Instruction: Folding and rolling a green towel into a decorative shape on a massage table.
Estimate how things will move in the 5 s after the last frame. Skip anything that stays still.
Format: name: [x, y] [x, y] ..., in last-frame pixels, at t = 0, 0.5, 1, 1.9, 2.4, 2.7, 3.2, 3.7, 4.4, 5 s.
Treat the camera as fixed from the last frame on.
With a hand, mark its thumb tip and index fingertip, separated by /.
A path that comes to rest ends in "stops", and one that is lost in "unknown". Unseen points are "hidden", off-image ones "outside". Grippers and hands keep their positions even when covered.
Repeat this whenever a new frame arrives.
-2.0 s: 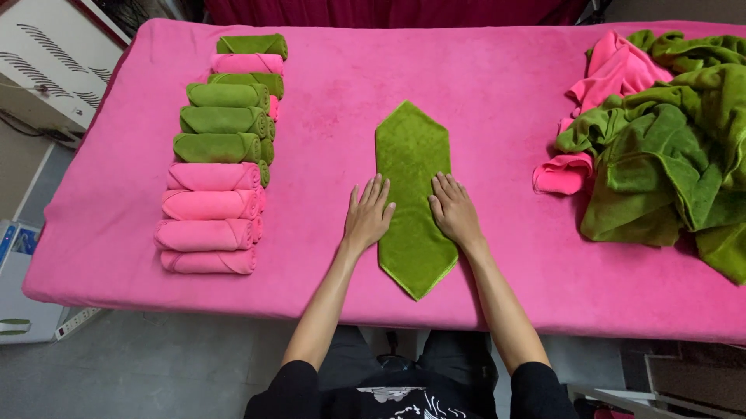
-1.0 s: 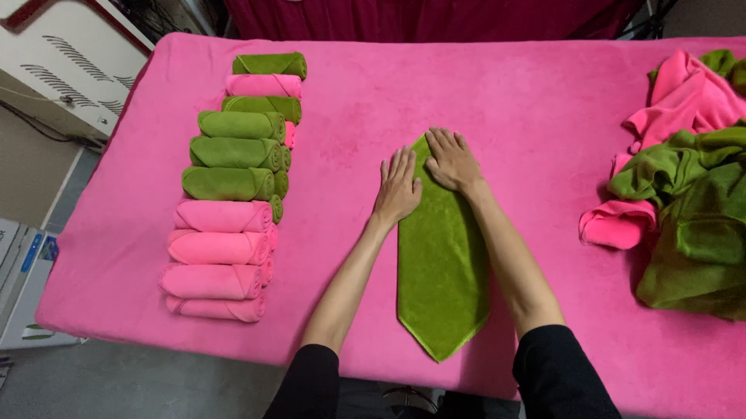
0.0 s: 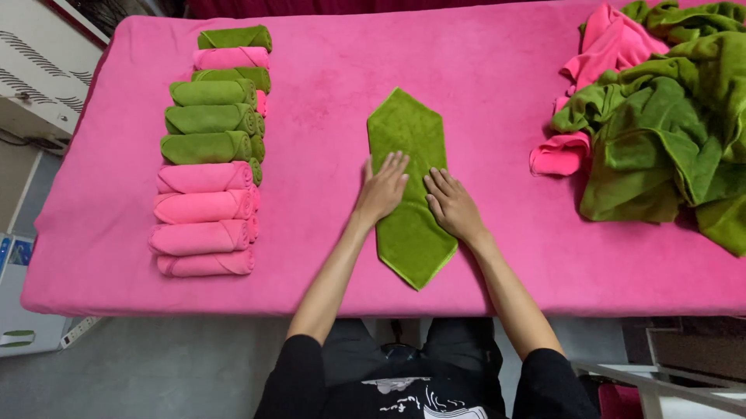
left hand: [407, 177]/[408, 157] [406, 245]/[413, 220] [394, 286]/[404, 253] [402, 280]/[414, 265] [403, 282]/[416, 269] [403, 278]/[409, 274] [405, 259]/[404, 239] [401, 261]/[411, 255] [406, 255]/[410, 253] [411, 259]/[410, 250]
right hand: [427, 196]/[422, 175] [431, 232]/[427, 210] [440, 281]/[426, 254] [429, 281]/[422, 268] [430, 281]/[426, 272] [430, 280]/[428, 274] [426, 255]/[430, 255] [427, 249]/[421, 253] [428, 258]/[424, 253] [424, 262]/[416, 252]

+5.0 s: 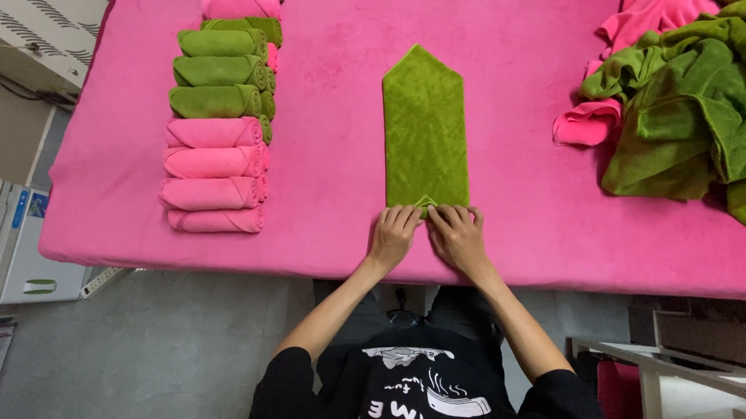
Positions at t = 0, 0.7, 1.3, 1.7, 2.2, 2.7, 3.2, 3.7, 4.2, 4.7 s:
green towel: [425, 135] [423, 129] [424, 129] [425, 129] [424, 126] [421, 125] [421, 124] [420, 120] [416, 121] [415, 115]
left hand: [421, 218]/[421, 209] [419, 193]/[415, 192] [421, 205]/[422, 192] [417, 201]/[422, 192] [415, 187]/[412, 182] [416, 195]/[416, 184] [409, 183]/[414, 183] [408, 185]/[407, 173] [402, 171]/[404, 167] [408, 166]/[411, 159]
right hand: [435, 222]/[427, 211] [444, 195]/[435, 192] [428, 209]/[430, 187] [440, 202]/[432, 192] [439, 188]/[430, 187] [432, 196]/[423, 185] [438, 187]/[431, 183] [434, 176]/[429, 180] [419, 180]/[424, 169] [425, 160]/[426, 163]

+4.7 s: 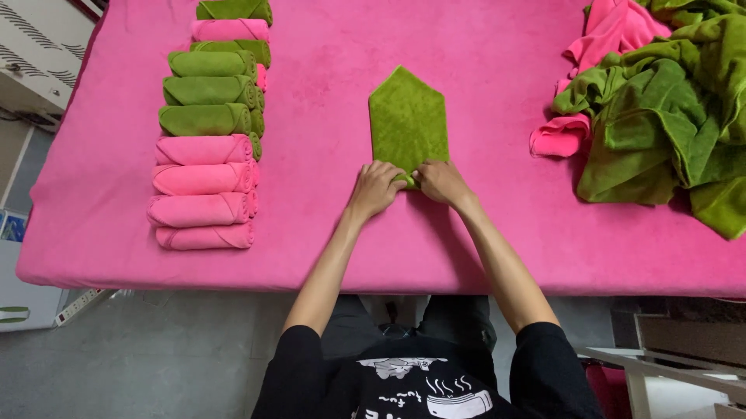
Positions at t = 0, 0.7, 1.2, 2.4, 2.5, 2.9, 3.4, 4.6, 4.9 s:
green towel: [408, 132] [408, 124] [410, 121] stops
left hand: [403, 180]/[405, 174] [404, 164]/[395, 159] [399, 169]/[395, 151] [407, 161]/[404, 144] [404, 161]/[401, 143] [385, 152]/[385, 137] [409, 160]/[395, 133] [404, 146]/[392, 132] [403, 141]/[395, 130]
right hand: [419, 174]/[420, 177] [412, 174]/[419, 162] [413, 149]/[424, 159] [409, 155]/[414, 141] [410, 154]/[413, 141] [403, 138]/[415, 142] [406, 124]/[421, 142] [442, 143]/[458, 125] [448, 140]/[457, 122]

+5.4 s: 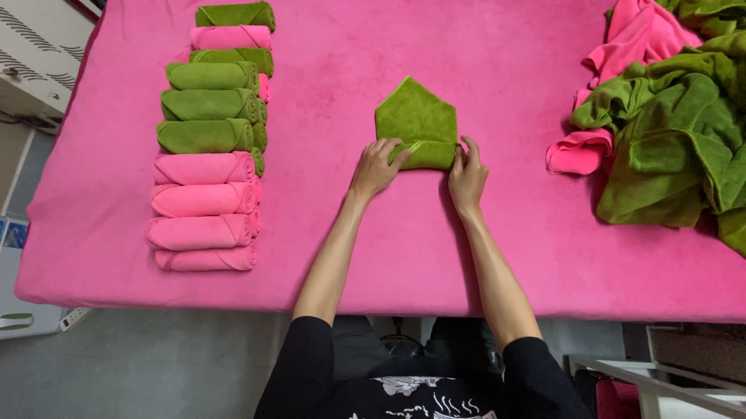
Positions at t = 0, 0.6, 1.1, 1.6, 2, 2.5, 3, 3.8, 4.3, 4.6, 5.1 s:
green towel: [416, 130] [414, 121] [410, 120] [411, 122] [409, 120] [407, 119] [406, 117] [413, 108] [417, 102] [423, 110] [424, 212]
left hand: [411, 153]/[403, 144] [387, 142]/[389, 132] [397, 139]/[395, 130] [388, 131]/[390, 131] [397, 132]/[399, 130] [392, 119]/[386, 135] [389, 117]/[387, 130] [385, 108]/[377, 109] [383, 101]/[374, 91] [425, 121]/[417, 87] [426, 219]/[431, 192]
right hand: [460, 149]/[463, 135] [410, 135]/[418, 136] [408, 123]/[422, 139] [416, 132]/[428, 126] [414, 124]/[432, 131] [415, 128]/[417, 120] [412, 117]/[419, 120] [401, 97]/[407, 98] [406, 64]/[404, 57] [447, 64]/[444, 48] [444, 191]/[437, 185]

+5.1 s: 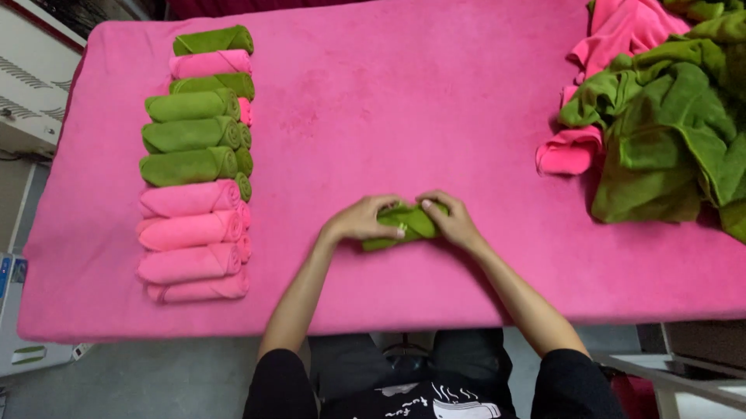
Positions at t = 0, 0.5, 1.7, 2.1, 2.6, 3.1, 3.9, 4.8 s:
green towel: [403, 225] [398, 257] [395, 261] [394, 258] [398, 258] [392, 260] stops
left hand: [404, 234]/[409, 204] [406, 252]/[410, 237] [395, 256]/[396, 256] [396, 252]/[396, 245] [403, 249]/[397, 245] [386, 252]/[397, 241] [391, 280]/[395, 262] [392, 284]/[390, 253]
right hand: [422, 202]/[415, 195] [420, 242]/[421, 240] [403, 260]/[401, 251] [404, 262]/[403, 246] [408, 254]/[408, 249] [405, 254]/[404, 250] [408, 273]/[404, 267] [406, 280]/[399, 268]

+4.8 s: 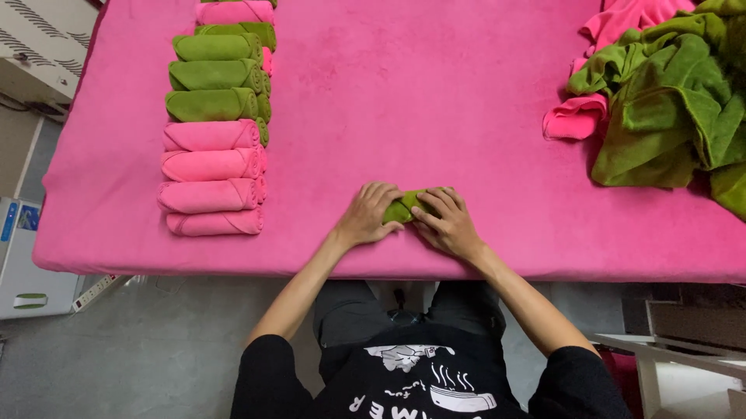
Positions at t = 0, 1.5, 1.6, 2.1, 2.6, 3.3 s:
green towel: [407, 207] [418, 205] [416, 201] [414, 201] [415, 204] [313, 49]
left hand: [402, 227]/[404, 194] [416, 227]/[425, 188] [424, 226]/[434, 183] [428, 218]/[433, 191] [429, 218]/[436, 191] [309, 71]/[320, 36]
right hand: [416, 221]/[411, 208] [431, 221]/[442, 181] [437, 214]/[457, 174] [452, 200]/[480, 177] [447, 210]/[473, 191] [470, 205]/[466, 192]

